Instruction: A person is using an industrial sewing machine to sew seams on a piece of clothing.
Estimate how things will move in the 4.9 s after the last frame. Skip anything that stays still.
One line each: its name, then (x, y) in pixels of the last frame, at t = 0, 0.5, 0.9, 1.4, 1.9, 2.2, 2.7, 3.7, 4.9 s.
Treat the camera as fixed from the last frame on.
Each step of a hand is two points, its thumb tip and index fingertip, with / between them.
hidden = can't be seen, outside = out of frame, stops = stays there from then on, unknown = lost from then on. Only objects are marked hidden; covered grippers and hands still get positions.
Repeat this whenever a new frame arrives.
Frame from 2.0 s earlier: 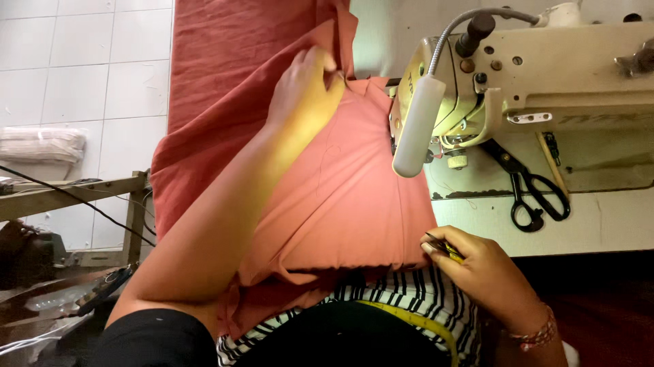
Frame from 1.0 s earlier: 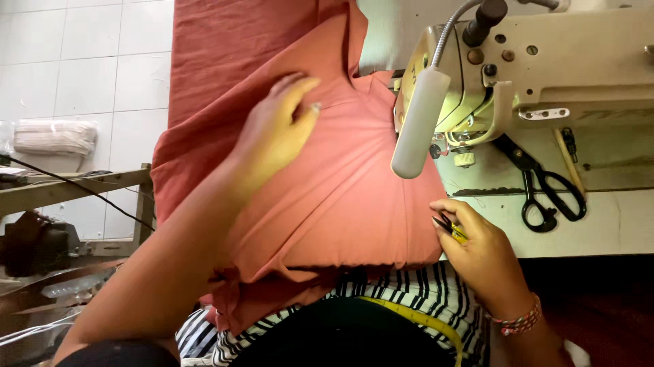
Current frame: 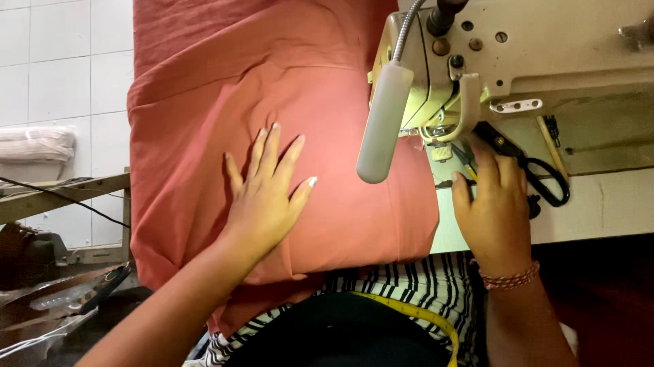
salmon-pink garment: (286, 143) (281, 161) (274, 183) (274, 196) (270, 187) (268, 190) (272, 189) (267, 176) (258, 171)
yellow thread snips: (466, 163) (474, 179) stops
left hand: (311, 179)/(300, 137) (249, 217)/(227, 178) (232, 195)/(218, 155) (214, 176)/(209, 136) (207, 173)/(212, 130) (344, 231)/(350, 191) (381, 275)/(391, 229) (383, 274)/(394, 227) (371, 214)/(378, 175)
right hand: (459, 179)/(472, 145) (433, 247)/(435, 260) (391, 292)/(385, 266) (408, 304)/(409, 265) (411, 299)/(399, 276) (402, 279)/(401, 276) (442, 266)/(446, 262) (409, 230)/(393, 201) (410, 189)/(396, 167)

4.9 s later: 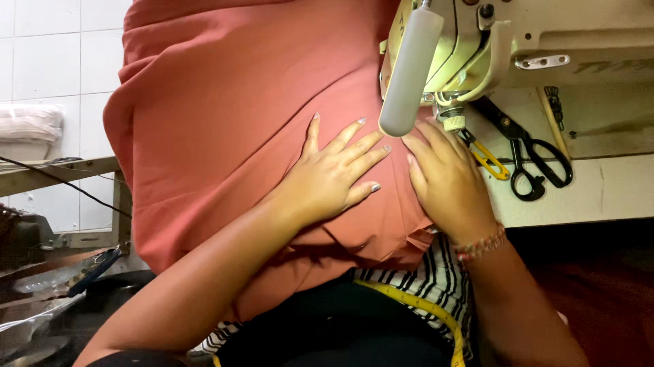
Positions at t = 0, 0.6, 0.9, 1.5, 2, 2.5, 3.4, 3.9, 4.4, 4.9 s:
salmon-pink garment: (261, 143) (280, 162) (277, 166) (286, 162) (274, 158) (273, 152) (269, 149) (267, 151) (265, 143) (270, 145)
left hand: (375, 190)/(384, 150) (277, 222)/(269, 181) (256, 193)/(251, 152) (281, 182)/(280, 158) (384, 233)/(389, 182) (388, 235)/(402, 192) (379, 180)/(390, 150) (354, 201)/(370, 171) (377, 224)/(385, 193) (387, 228)/(399, 190)
right hand: (416, 164)/(403, 140) (472, 234)/(464, 232) (410, 262)/(416, 268) (430, 287)/(452, 290) (400, 204)/(397, 173) (406, 201)/(399, 170) (404, 149)/(398, 127) (425, 183)/(446, 165) (370, 207)/(361, 194) (450, 190)/(441, 177)

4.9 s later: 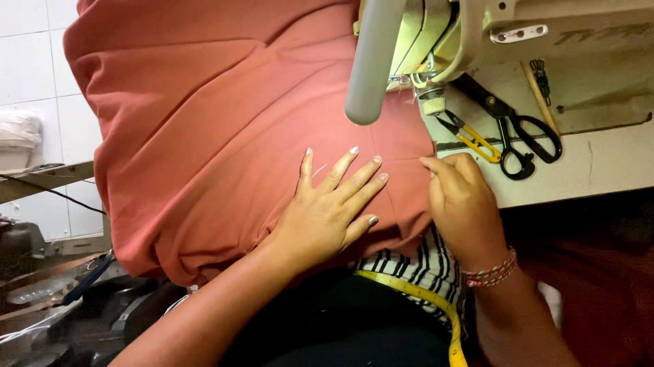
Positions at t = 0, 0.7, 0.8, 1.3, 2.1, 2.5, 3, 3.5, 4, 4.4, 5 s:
salmon-pink garment: (245, 138) (247, 135) (246, 136) (245, 136) (242, 129) (246, 127) (264, 143) (255, 148) (256, 145) (257, 150) (256, 145)
left hand: (373, 217)/(384, 176) (371, 215)/(383, 175) (370, 213)/(382, 173) (363, 188)/(376, 148) (358, 154)/(367, 119) (336, 187)/(343, 150) (257, 199)/(259, 159) (320, 193)/(330, 151) (367, 232)/(378, 185) (367, 232)/(379, 185) (369, 241)/(382, 195)
right hand: (436, 173)/(425, 160) (400, 182)/(387, 163) (399, 180)/(386, 161) (394, 158)/(381, 140) (392, 129)/(380, 111) (401, 206)/(418, 209) (449, 247)/(437, 225) (403, 247)/(390, 236) (401, 263)/(390, 237) (400, 284)/(390, 248) (405, 215)/(398, 196)

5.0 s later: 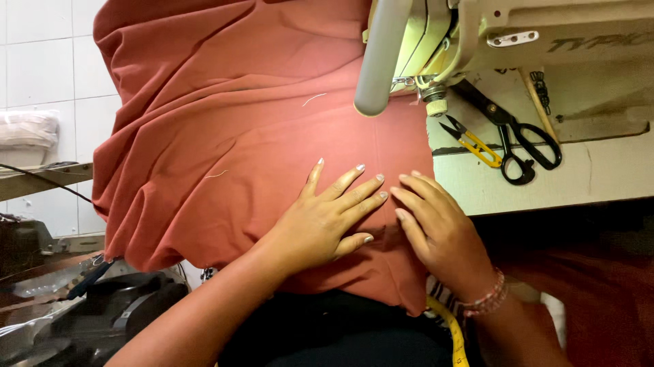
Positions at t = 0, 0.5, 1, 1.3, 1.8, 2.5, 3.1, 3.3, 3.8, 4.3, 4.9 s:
salmon-pink garment: (266, 143) (262, 140) (255, 134) (249, 130) (253, 133) (251, 136) (250, 125) (247, 129) (254, 139) (254, 140) (257, 135)
left hand: (371, 239)/(384, 195) (372, 227)/(384, 186) (366, 197)/(380, 153) (361, 177)/(377, 135) (367, 200)/(383, 169) (366, 190)/(380, 156) (356, 164)/(375, 144) (363, 187)/(382, 170) (377, 214)/(389, 189) (388, 192)/(389, 185) (383, 208)/(388, 183)
right hand: (406, 213)/(400, 194) (394, 202)/(385, 178) (391, 167)/(383, 148) (389, 147)/(377, 129) (393, 184)/(383, 163) (391, 170)/(383, 149) (388, 146)/(382, 130) (391, 176)/(386, 157) (391, 223)/(392, 205) (415, 193)/(417, 191) (392, 218)/(390, 210)

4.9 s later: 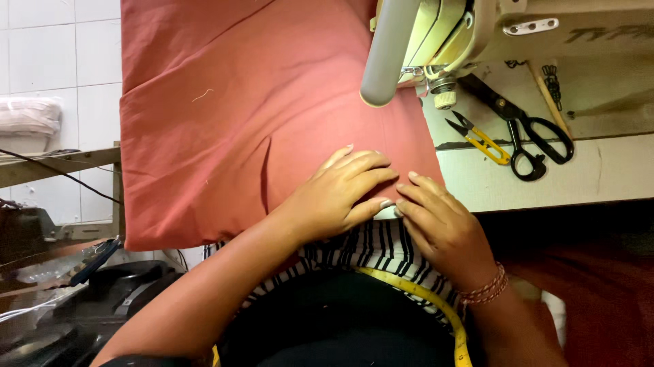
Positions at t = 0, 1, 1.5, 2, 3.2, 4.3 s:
salmon-pink garment: (261, 122) (257, 112) (261, 111) (256, 98) (239, 66) (228, 72)
left hand: (387, 201)/(393, 176) (375, 217)/(387, 183) (373, 215)/(386, 183) (373, 183)/(384, 151) (366, 144)/(371, 118) (359, 87)/(358, 48)
right hand: (397, 211)/(395, 203) (392, 214)/(389, 202) (392, 214)/(389, 200) (391, 178)/(391, 169) (400, 130)/(389, 117) (436, 139)/(420, 119)

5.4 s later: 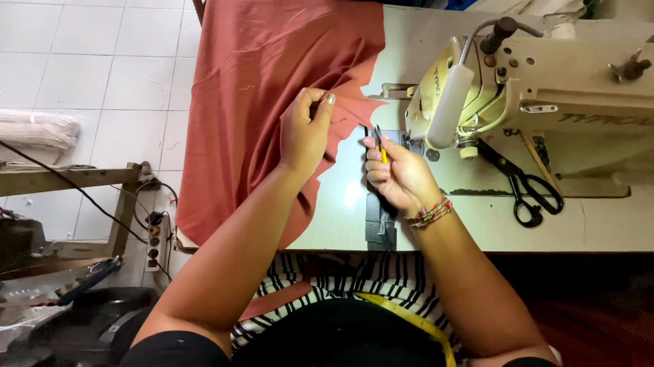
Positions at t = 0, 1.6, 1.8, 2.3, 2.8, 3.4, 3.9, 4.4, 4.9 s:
salmon-pink garment: (266, 112) (257, 217) (283, 271) (291, 215) (289, 244) (285, 201) (286, 205) (290, 204) (312, 226)
yellow thread snips: (381, 149) (445, 200) (445, 200) (445, 200) (445, 200) (417, 230) (357, 256) (355, 320) (526, 325)
left hand: (330, 99)/(327, 103) (300, 221)/(310, 208) outside/(348, 360) (288, 293)/(309, 249) outside/(331, 345) (348, 261)/(359, 187) (347, 269)/(368, 192) (305, 234)/(318, 178) (83, 227)/(95, 223)
right hand: (385, 139)/(366, 143) (295, 258)/(289, 242) (338, 162)/(343, 143) (294, 365)/outside (414, 219)/(408, 206) (427, 221)/(408, 221) (363, 254)/(375, 276) (345, 323)/(333, 301) (506, 340)/(497, 323)

